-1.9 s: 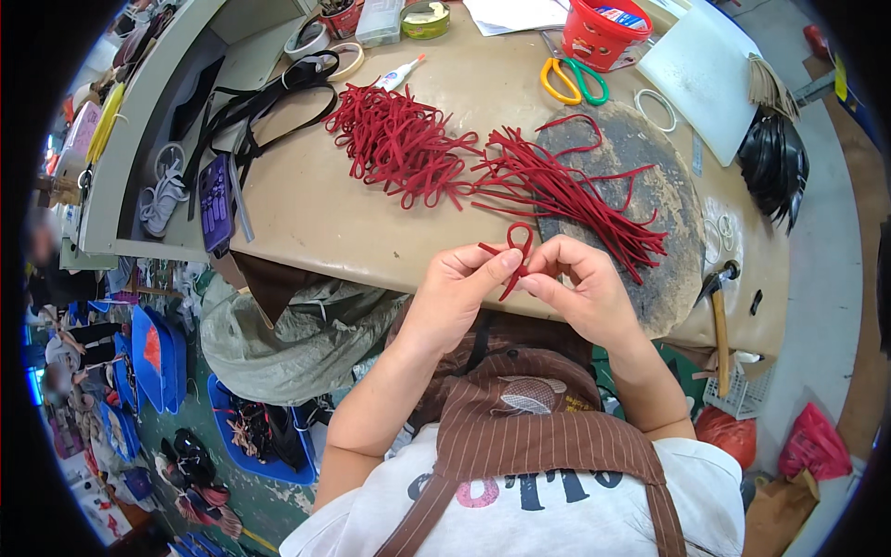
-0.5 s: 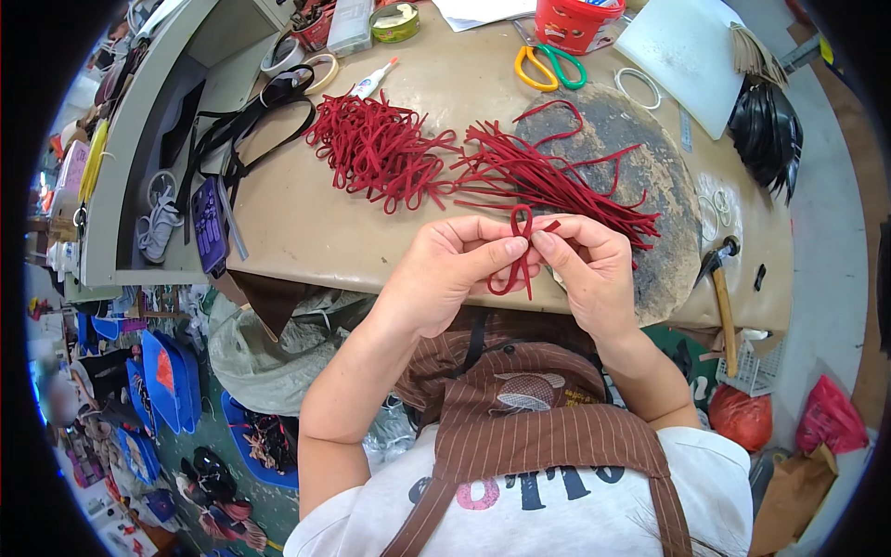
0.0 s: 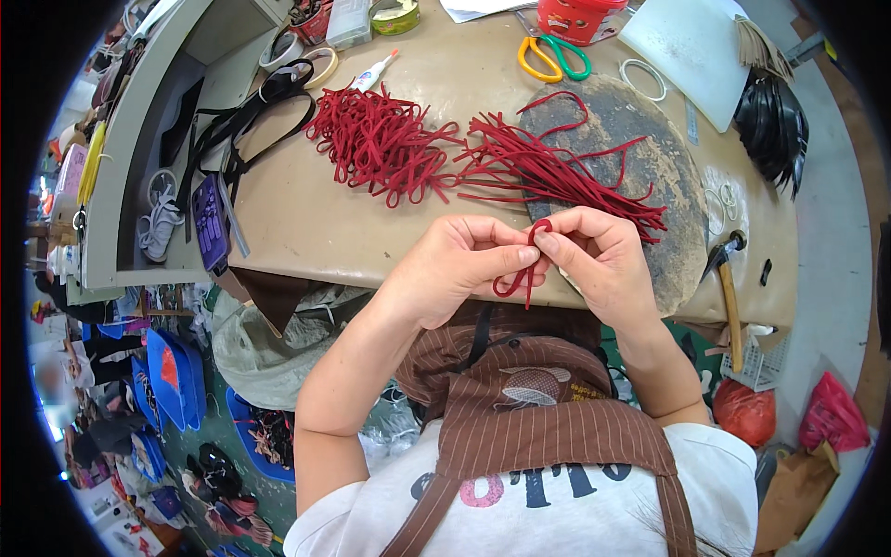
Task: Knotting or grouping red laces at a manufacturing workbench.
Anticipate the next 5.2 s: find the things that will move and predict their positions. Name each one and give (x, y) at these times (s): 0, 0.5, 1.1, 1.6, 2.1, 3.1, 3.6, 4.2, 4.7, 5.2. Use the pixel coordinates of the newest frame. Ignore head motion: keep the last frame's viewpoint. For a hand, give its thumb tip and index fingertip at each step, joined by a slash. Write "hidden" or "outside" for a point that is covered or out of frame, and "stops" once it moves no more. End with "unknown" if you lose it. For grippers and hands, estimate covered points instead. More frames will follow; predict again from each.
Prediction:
red lace: hidden hidden (585, 148) (567, 213) (533, 214) (496, 241) (476, 250) (496, 250) (508, 239) (489, 238)
left hand: (528, 251)/(533, 249) (520, 257)/(524, 262) (486, 197)/(496, 173) (533, 215)/(557, 190) (508, 251)/(507, 240) (484, 249)/(486, 246) (472, 246)/(480, 243) (478, 246)/(492, 239) (501, 250)/(497, 247) (478, 226)/(482, 219)
right hand: (548, 238)/(539, 235) (546, 248)/(533, 244) (593, 157)/(595, 156) (585, 224)/(567, 220) (565, 193)/(558, 182) (524, 231)/(520, 222) (489, 260)/(489, 238) (505, 265)/(510, 269) (535, 261)/(531, 252) (551, 261)/(538, 253)

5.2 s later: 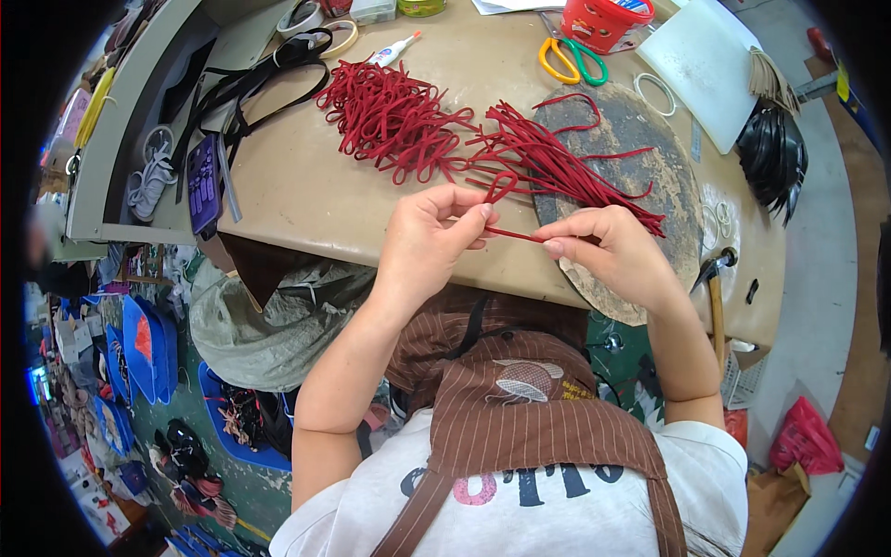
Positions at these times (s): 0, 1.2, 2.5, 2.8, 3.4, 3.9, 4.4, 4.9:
red lace: (497, 223) (528, 267) (522, 237) (525, 232) (532, 240) (527, 255) (524, 257) (575, 226)
left hand: (488, 210)/(492, 204) (524, 255)/(531, 256) (507, 249)/(519, 235) (512, 243)/(515, 238) (521, 239)/(524, 248) (517, 256)/(517, 258) (512, 250)/(516, 257) (553, 209)/(558, 215)
right hand: (556, 252)/(544, 243) (546, 255)/(529, 253) (528, 292)/(522, 280) (524, 277)/(533, 273) (540, 260)/(547, 258) (551, 274)/(556, 269) (539, 276)/(553, 259) (585, 244)/(590, 243)

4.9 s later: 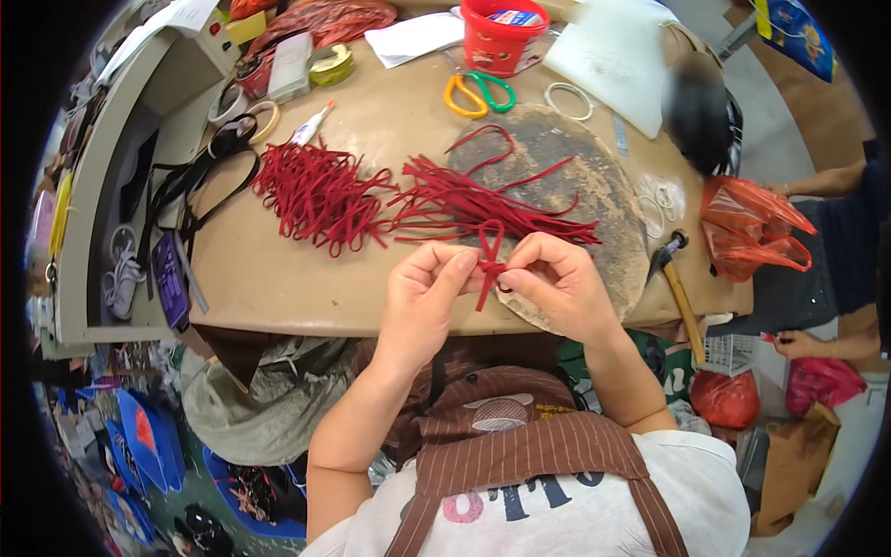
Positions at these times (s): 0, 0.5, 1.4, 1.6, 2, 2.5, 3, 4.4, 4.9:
red lace: (491, 266) (502, 268) (493, 276) (505, 302) (504, 261) (501, 277) (497, 255) (486, 292) (479, 298)
left hand: (467, 255)/(474, 259) (461, 253)/(487, 247) (463, 255)/(486, 259) (485, 276)/(508, 287) (496, 264)/(506, 257) (493, 271)/(502, 269) (478, 262)/(488, 259) (476, 288)/(485, 290) (470, 286)/(478, 293)
right hand: (505, 281)/(510, 278) (516, 283)/(518, 280) (520, 277)/(516, 273) (528, 279)/(521, 275) (544, 254)/(520, 233) (521, 266)/(509, 259) (520, 242)/(511, 240) (495, 260)/(486, 263) (485, 276)/(477, 280)

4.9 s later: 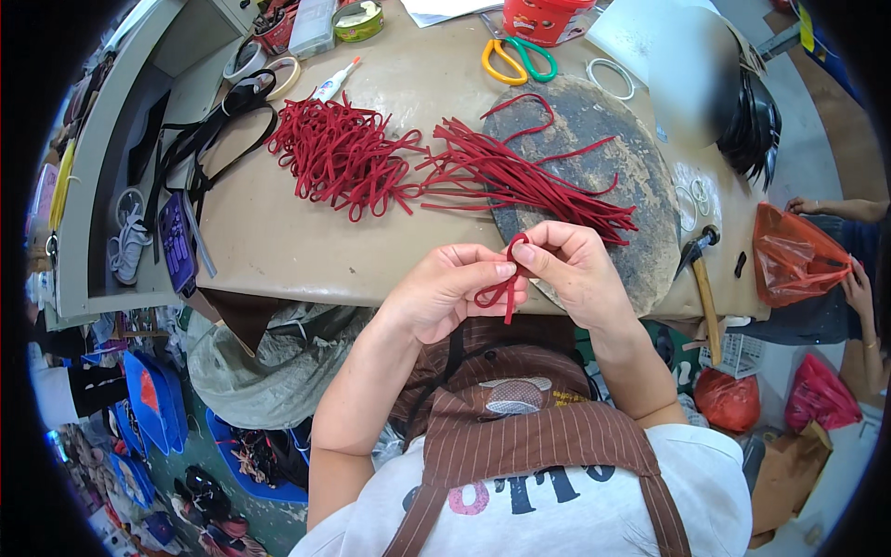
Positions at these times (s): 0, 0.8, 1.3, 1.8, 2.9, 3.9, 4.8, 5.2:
red lace: hidden (565, 169) (535, 211) (527, 245) (536, 255) (527, 246) (524, 240) (523, 232)
left hand: (503, 261)/(511, 269) (499, 192)/(508, 166) (514, 221)/(520, 203) (515, 228)/(524, 225) (526, 257)/(531, 250) (516, 248)/(514, 243) (512, 254)/(520, 235) (510, 242)/(518, 212)
right hand: (521, 251)/(512, 255) (590, 184)/(592, 185) (578, 215)/(574, 208) (540, 221)/(536, 217) (546, 238)/(538, 233) (555, 266)/(558, 254) (551, 242)/(538, 228) (541, 287)/(528, 261)

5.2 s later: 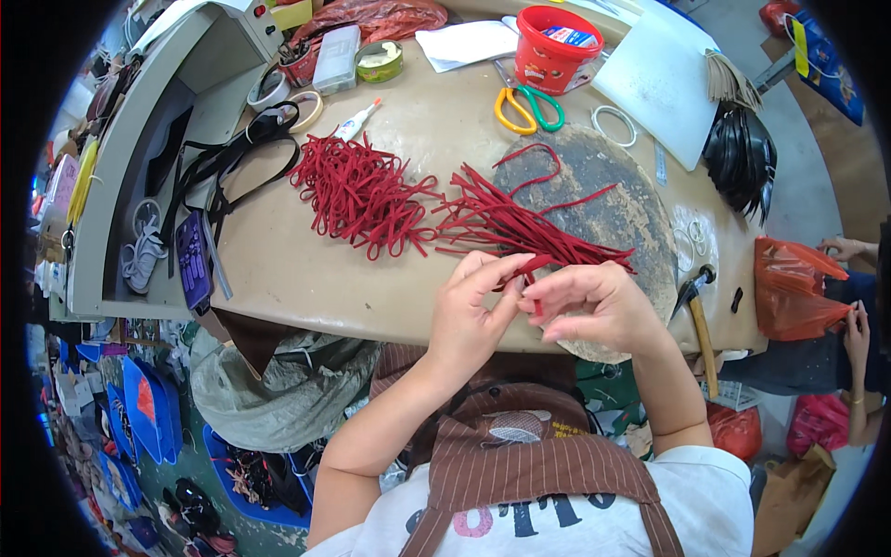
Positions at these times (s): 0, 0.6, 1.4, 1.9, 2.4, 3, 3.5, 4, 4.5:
red lace: (530, 274) (520, 272) (523, 293) (533, 283) (508, 279) (526, 300) (530, 308) (532, 310) (532, 319)
left hand: (518, 283)/(526, 256) (509, 269)/(519, 269) (504, 285)/(518, 284) (487, 264)/(510, 267) (499, 273)/(512, 271) (521, 299)/(531, 297) (521, 296)/(528, 296) (527, 301)/(530, 302) (524, 310)/(527, 309)
right hand: (545, 324)/(534, 301) (527, 290)/(536, 287) (541, 305)/(549, 294) (550, 299)/(551, 295) (529, 301)/(529, 297) (544, 275)/(534, 262) (551, 293)/(541, 287) (548, 292)/(543, 289) (550, 292)/(541, 298)

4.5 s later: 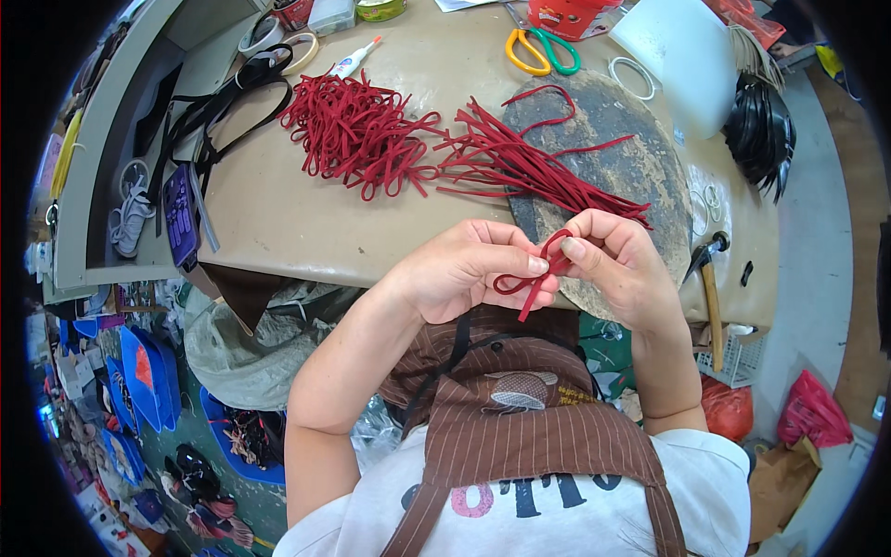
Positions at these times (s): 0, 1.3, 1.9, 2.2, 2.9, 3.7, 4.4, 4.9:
red lace: hidden (626, 181) (536, 219) (545, 237) (512, 219) (515, 256) (529, 257) (523, 238)
left hand: (537, 260)/(540, 259) (585, 170)/(611, 151) (523, 205)/(533, 206) (532, 241)/(544, 239) (499, 215)/(510, 208) (511, 256)/(515, 248) (525, 272)/(536, 265) (506, 242)/(512, 218)
right hand: (567, 242)/(557, 248) (653, 192)/(644, 192) (548, 215)/(543, 208) (547, 225)/(547, 212) (535, 236)/(530, 241) (543, 243)/(539, 234) (535, 244)/(523, 234) (545, 276)/(532, 253)

